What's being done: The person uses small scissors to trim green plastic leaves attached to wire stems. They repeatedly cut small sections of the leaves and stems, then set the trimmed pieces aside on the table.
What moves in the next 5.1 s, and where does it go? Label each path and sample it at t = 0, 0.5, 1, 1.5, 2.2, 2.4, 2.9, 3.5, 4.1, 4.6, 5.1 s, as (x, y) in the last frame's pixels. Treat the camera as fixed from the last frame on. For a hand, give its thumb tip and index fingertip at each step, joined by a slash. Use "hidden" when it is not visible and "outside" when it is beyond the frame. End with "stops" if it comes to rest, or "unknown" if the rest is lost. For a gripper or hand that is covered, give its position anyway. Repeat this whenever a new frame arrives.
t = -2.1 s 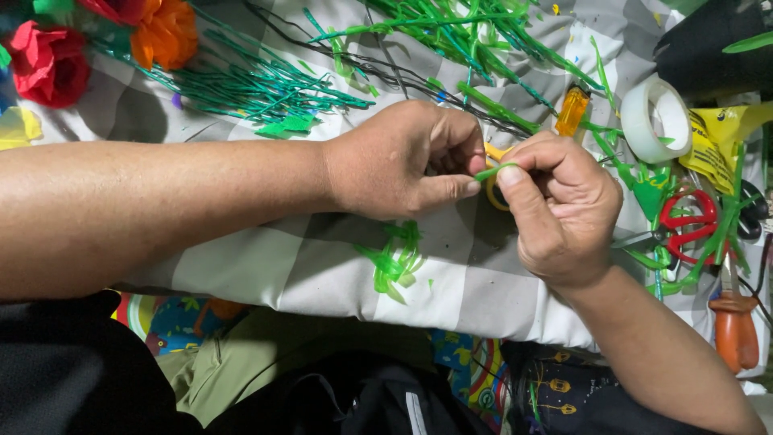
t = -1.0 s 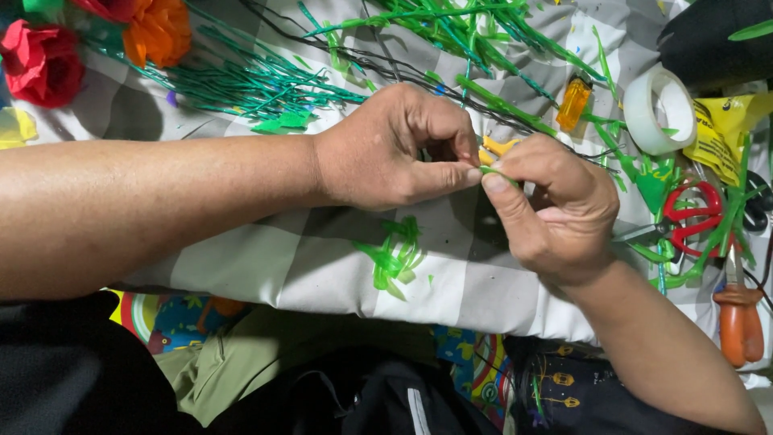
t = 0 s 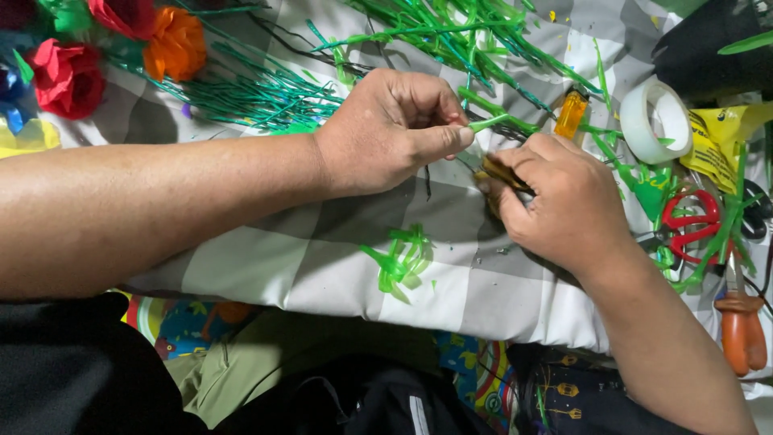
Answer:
small yellow-handled scissors: (488, 170) (495, 169) (541, 140) (511, 178) (517, 162) (504, 159) (495, 166) (522, 145) (566, 122) (495, 182) (528, 147)
small green plastic leaf: (487, 123) (480, 110) (482, 106) (486, 115) (493, 144) (493, 147) (489, 154) (485, 155) (489, 174) (488, 169) (484, 153)
left hand: (470, 135)/(456, 143) (468, 125)/(453, 132) (469, 122)/(456, 128) (470, 129)/(460, 134) (476, 153)/(466, 155) (478, 154)/(465, 157) (477, 160)/(465, 163) (474, 152)/(469, 157) (472, 180)/(469, 190) (470, 168)/(458, 177) (465, 164)/(458, 176)
right hand: (503, 185)/(495, 158) (512, 188)/(516, 176) (543, 152)/(553, 155) (530, 173)/(523, 167) (539, 175)/(508, 140) (520, 189)/(498, 144) (499, 191)/(490, 149) (499, 169)/(488, 150) (566, 130)/(566, 94) (492, 195)/(485, 156) (501, 164)/(498, 141)

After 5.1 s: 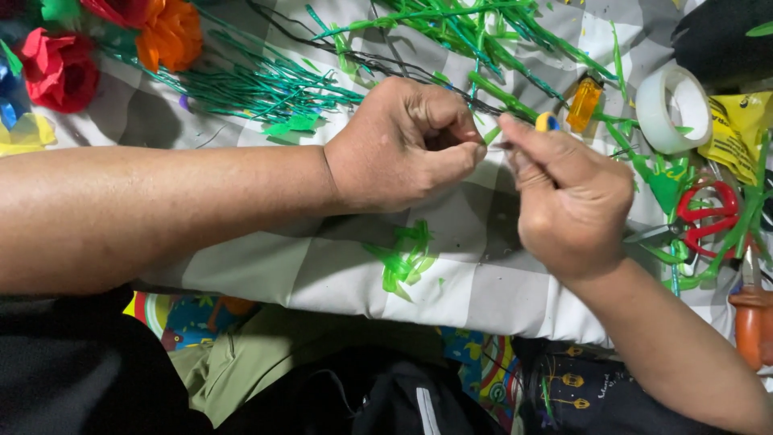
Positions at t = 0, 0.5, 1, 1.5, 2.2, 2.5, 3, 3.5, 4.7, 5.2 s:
small yellow-handled scissors: (539, 128) (505, 160) (561, 115) (507, 209) (507, 219) (509, 219) (502, 215) (510, 213) (519, 221) (515, 224)
small green plastic leaf: (492, 135) (496, 150) (500, 121) (507, 142) (508, 157) (505, 157) (492, 158) (492, 156) (504, 150) (501, 161)
left hand: (472, 146)/(464, 159) (484, 151)/(470, 159) (484, 138)/(470, 153) (492, 156)/(487, 160) (488, 164)/(477, 173) (486, 163)/(473, 172) (476, 159)/(466, 172) (476, 162)/(464, 173) (487, 160)/(476, 168) (486, 168)/(474, 176)
right hand: (510, 148)/(507, 123) (500, 176)/(494, 136) (559, 132)/(569, 90) (514, 179)/(506, 168) (509, 193)/(501, 158) (509, 192)/(498, 155) (504, 191)/(495, 157) (511, 187)/(505, 153) (515, 192)/(496, 146) (507, 198)/(493, 155)

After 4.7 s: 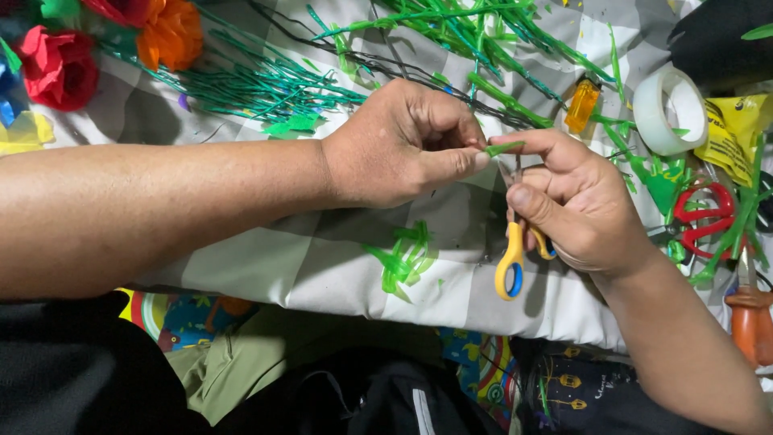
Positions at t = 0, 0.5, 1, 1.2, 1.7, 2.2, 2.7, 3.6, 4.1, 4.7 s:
small yellow-handled scissors: (516, 220) (512, 223) (508, 222) (510, 219) (513, 218) (575, 190) (508, 222) (508, 225) (504, 224) (517, 226)
small green plastic leaf: (501, 149) (498, 160) (491, 164) (488, 158) (491, 156) (491, 147) (490, 160) (494, 152) (484, 169) (490, 159)
left hand: (485, 158)/(473, 167) (483, 167)/(472, 175) (478, 163)/(461, 175) (473, 163)/(461, 175) (476, 161)/(459, 175) (476, 157)/(457, 170) (479, 163)/(467, 176) (479, 158)/(463, 170) stops
right hand: (512, 191)/(494, 145) (504, 196)/(491, 154) (498, 195)/(493, 158) (502, 194)/(500, 154) (508, 187)/(509, 151) (584, 148)/(598, 113) (496, 197)/(490, 152) (500, 197)/(501, 138) (496, 192)/(495, 162) (503, 197)/(497, 141)

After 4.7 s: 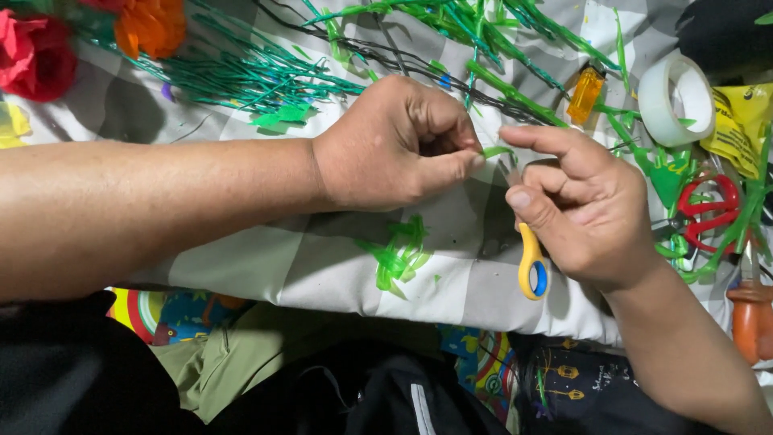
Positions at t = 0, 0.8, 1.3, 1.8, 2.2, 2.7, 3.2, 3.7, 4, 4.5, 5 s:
small yellow-handled scissors: (523, 221) (508, 227) (516, 223) (507, 227) (506, 224) (517, 213) (510, 215) (511, 215) (508, 211) (513, 224) (529, 216)
small green plastic leaf: (495, 151) (478, 169) (484, 159) (481, 168) (476, 166) (493, 138) (484, 155) (490, 135) (488, 151) (484, 152) (487, 144)
left hand: (477, 159)/(464, 168) (463, 169)/(457, 181) (464, 161)/(458, 173) (463, 173)/(460, 179) (460, 168)/(456, 178) (489, 144)/(473, 157) (482, 150)/(475, 161) (483, 140)/(463, 156) (481, 157)/(460, 170) (473, 154)/(452, 170) (473, 150)/(452, 162)
right hand: (508, 191)/(503, 132) (495, 191)/(492, 164) (502, 193)/(494, 133) (491, 196)/(483, 162) (493, 187)/(489, 162) (506, 184)/(499, 128) (501, 182)/(499, 149) (500, 184)/(506, 119) (498, 181)/(497, 143) (504, 179)/(505, 155) (514, 182)/(527, 122)

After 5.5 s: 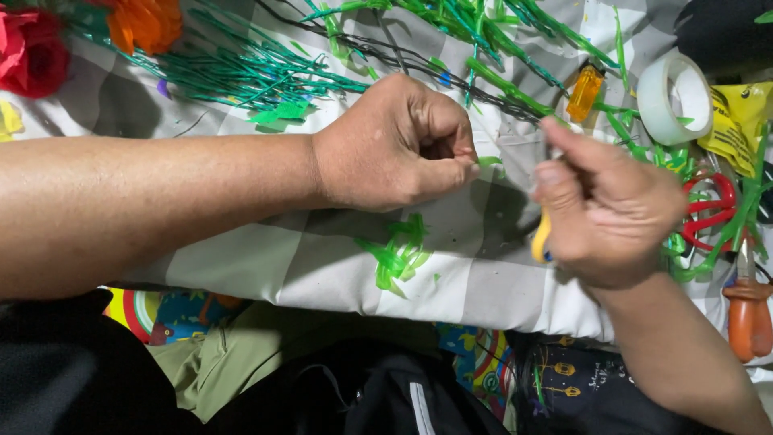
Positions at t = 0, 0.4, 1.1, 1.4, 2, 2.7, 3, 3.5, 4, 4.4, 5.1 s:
small yellow-handled scissors: (546, 211) (614, 147) (651, 156) (618, 155) (572, 191) (562, 192) (561, 192) (558, 193) (571, 148) (541, 166) (577, 152)
small green plastic leaf: (489, 161) (405, 230) hidden hidden hidden hidden hidden hidden hidden hidden hidden
small green plastic leaf: (591, 157) (591, 157) (591, 157) (587, 159) (532, 157) (494, 166) (518, 148) (482, 120) (466, 92) (463, 82) (458, 67)
left hand: (474, 165)/(453, 177) (417, 243)/(407, 235) (393, 231)/(398, 221) (425, 217)/(439, 215) (484, 175)/(492, 161) (480, 173)/(479, 166) (486, 152)/(484, 152) (484, 117)/(466, 139) (475, 90)/(459, 109) (473, 85)/(453, 99) (473, 77)/(454, 79)
right hand: (548, 162)/(552, 143) (629, 98)/(646, 62) (611, 165)/(603, 162) (591, 170)/(586, 166) (526, 160)/(520, 155) (495, 168)/(504, 170) (531, 182)/(519, 182) (506, 174)/(517, 158) (544, 134)/(517, 134) (504, 152)/(514, 140) (513, 130)/(516, 133)

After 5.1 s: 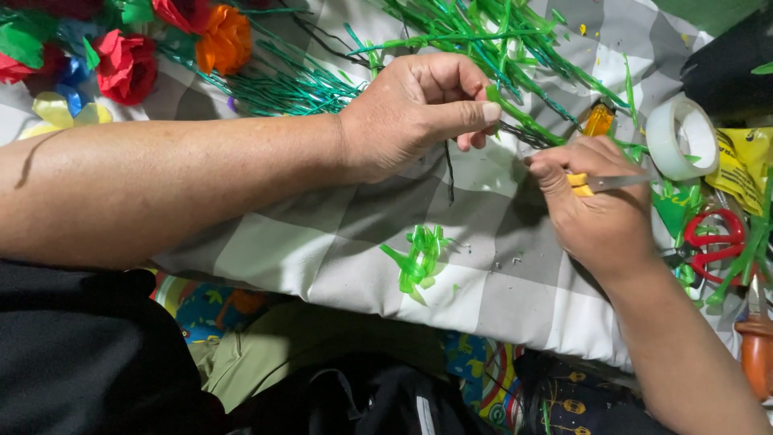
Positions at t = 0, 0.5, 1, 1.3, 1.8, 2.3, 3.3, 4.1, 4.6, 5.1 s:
small yellow-handled scissors: (591, 184) (578, 180) (537, 182) (517, 171) (516, 172) (519, 173) (516, 178) (510, 180) stops
small green plastic leaf: (494, 106) (492, 104) (492, 97) (494, 98) (494, 104) (494, 105) (497, 126) stops
left hand: (500, 114)/(482, 114) (498, 111)/(475, 108) (498, 105)/(478, 105) (499, 110)/(484, 107) (501, 117)/(485, 115) (501, 119)/(481, 119) (501, 143)/(487, 144) (501, 146)/(484, 151) stops
right hand: (531, 161)/(534, 163) (558, 161)/(540, 163) (512, 207)/(529, 157) (493, 219)/(511, 178) (494, 214)/(520, 186) (501, 206)/(521, 182) (500, 213)/(519, 178) (513, 208)/(515, 191) (533, 215)/(515, 196) (520, 214)/(515, 192)

